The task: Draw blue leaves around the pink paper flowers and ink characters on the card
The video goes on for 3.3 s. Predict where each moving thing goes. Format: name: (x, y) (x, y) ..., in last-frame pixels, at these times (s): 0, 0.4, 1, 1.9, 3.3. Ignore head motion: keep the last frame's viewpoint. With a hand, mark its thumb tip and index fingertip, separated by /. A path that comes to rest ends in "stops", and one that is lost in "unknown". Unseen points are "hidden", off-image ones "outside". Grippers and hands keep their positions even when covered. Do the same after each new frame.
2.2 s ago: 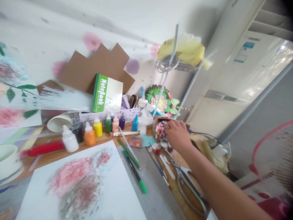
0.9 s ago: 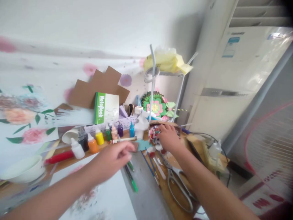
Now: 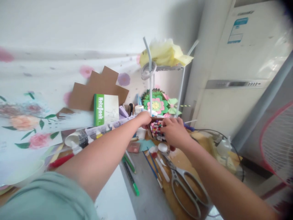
right hand: (166, 134)/(163, 134) (167, 135)/(160, 133) (163, 131)/(161, 132) (209, 107)/(206, 111) (179, 131)/(181, 129)

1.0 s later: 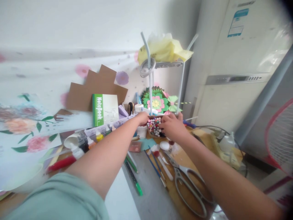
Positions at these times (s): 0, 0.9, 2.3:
right hand: (164, 129)/(162, 130) (211, 103)/(208, 106) (180, 129)/(181, 127)

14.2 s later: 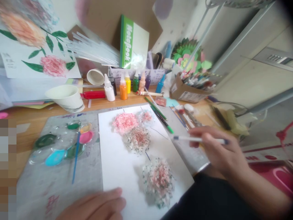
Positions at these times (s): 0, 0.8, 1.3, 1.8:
white marker with blue band: (201, 140) outside outside outside
right hand: (200, 136)/(192, 137) outside outside outside

